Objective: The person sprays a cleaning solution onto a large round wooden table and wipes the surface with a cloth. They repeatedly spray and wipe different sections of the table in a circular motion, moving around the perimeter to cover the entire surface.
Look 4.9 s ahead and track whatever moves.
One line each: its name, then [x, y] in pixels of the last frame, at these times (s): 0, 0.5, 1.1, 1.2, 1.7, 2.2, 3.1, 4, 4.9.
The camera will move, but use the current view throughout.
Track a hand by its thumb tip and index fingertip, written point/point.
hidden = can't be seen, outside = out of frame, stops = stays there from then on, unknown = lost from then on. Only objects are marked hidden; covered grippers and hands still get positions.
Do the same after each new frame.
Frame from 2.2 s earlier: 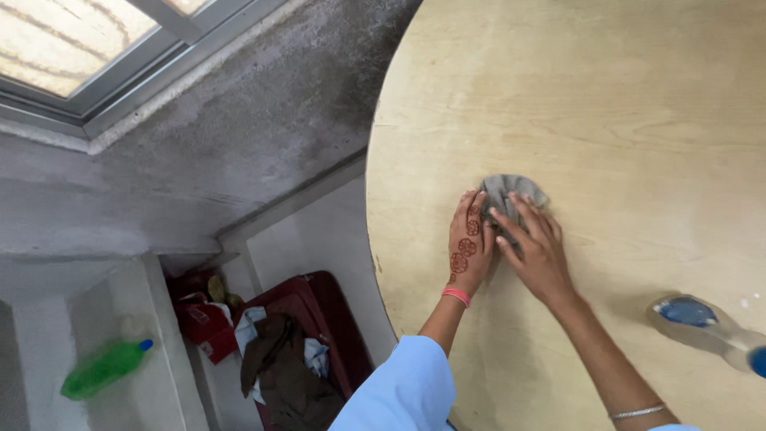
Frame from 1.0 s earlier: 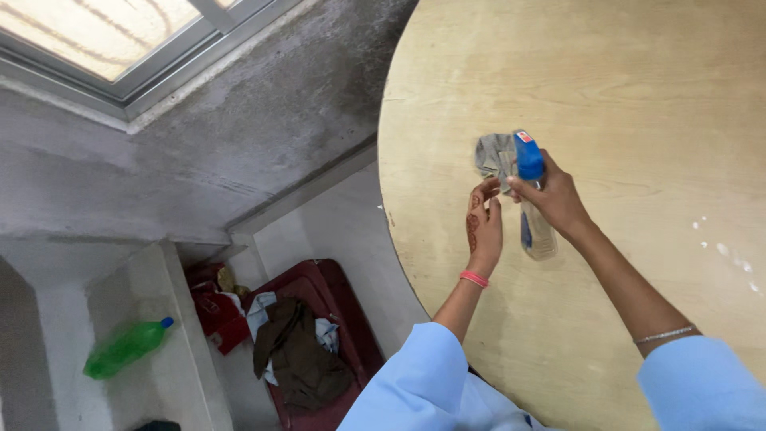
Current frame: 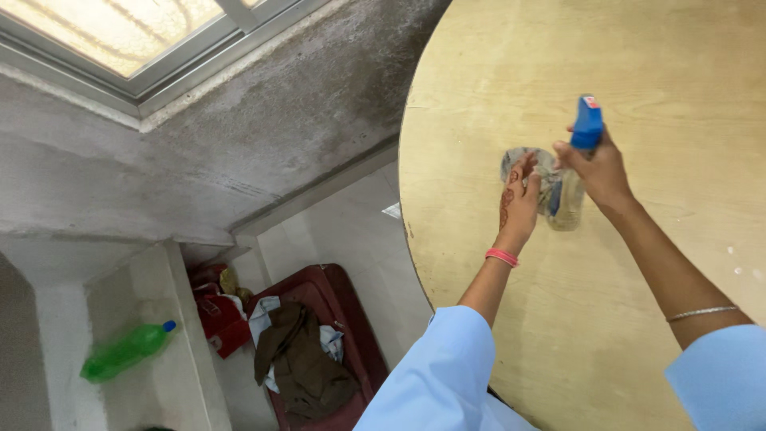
grey cloth: [530, 176] [530, 176] [530, 176] [530, 176] [463, 160] [442, 130] outside [431, 10] [413, 147]
clear spray bottle with blue nozzle: [574, 165] [676, 198] [663, 208] stops
left hand: [536, 172]/[532, 153] [666, 226]/[658, 192] [592, 219]/[593, 187] [550, 212]/[549, 182] [449, 178]/[445, 158] [435, 155]/[423, 137] [429, 76]/[422, 54] [423, 71]/[413, 48] [405, 151]/[395, 140]
right hand: [558, 145]/[572, 130] [653, 187]/[711, 162] [590, 240]/[600, 233] [552, 223]/[555, 202] [464, 193]/[452, 177] [440, 164]/[430, 145] [461, 6]/outside [427, 40]/[421, 24] [419, 182]/[406, 165]

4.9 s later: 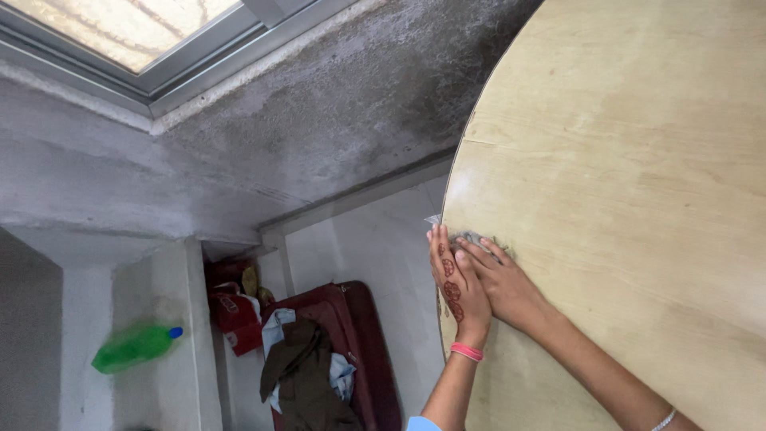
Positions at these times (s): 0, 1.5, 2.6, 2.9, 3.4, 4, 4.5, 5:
grey cloth: [472, 245] [493, 229] [662, 313] outside outside [746, 202] outside outside
left hand: [459, 251]/[443, 225] [485, 279]/[472, 246] [516, 337]/[511, 302] [561, 351]/[554, 314] [608, 305]/[609, 266] [658, 273]/[652, 227] [652, 259]/[643, 212] [664, 267]/[656, 219]
right hand: [471, 285]/[454, 257] [485, 258]/[474, 232] [609, 316]/[613, 282] [683, 309]/[713, 281] [696, 269]/[720, 236] [644, 207]/[653, 177] outside [737, 267]/outside

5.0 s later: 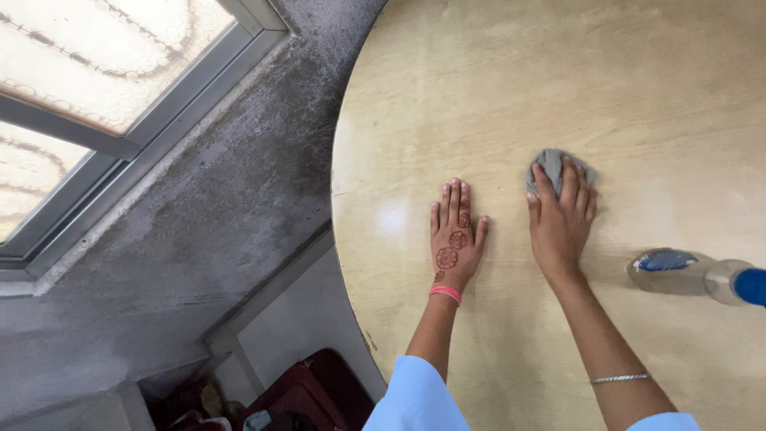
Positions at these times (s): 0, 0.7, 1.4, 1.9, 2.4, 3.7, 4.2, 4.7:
grey cloth: [559, 176] [585, 356] outside outside stops
clear spray bottle with blue nozzle: [703, 278] [703, 278] [633, 287] [699, 375] outside outside outside outside
left hand: [481, 216]/[462, 182] [546, 361]/[534, 326] outside/[745, 347] outside outside outside outside outside
right hand: [524, 197]/[530, 167] [561, 380]/[546, 344] outside outside outside outside outside outside

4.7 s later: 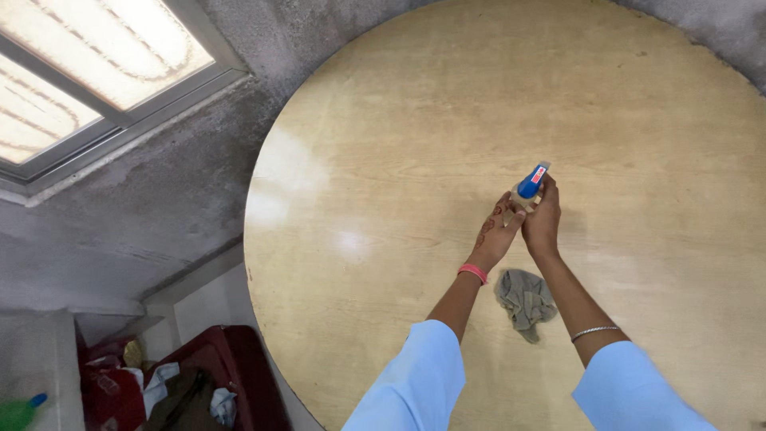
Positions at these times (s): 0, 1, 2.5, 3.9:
grey cloth: [525, 300] [441, 304] [326, 198] [226, 208]
clear spray bottle with blue nozzle: [528, 193] [538, 181] hidden hidden
left hand: [523, 213]/[506, 192] [408, 313]/[404, 296] [311, 262]/[301, 245] [270, 262]/[264, 251]
right hand: [515, 203]/[539, 175] [451, 319]/[447, 291] [347, 209]/[352, 192] [256, 225]/[251, 213]

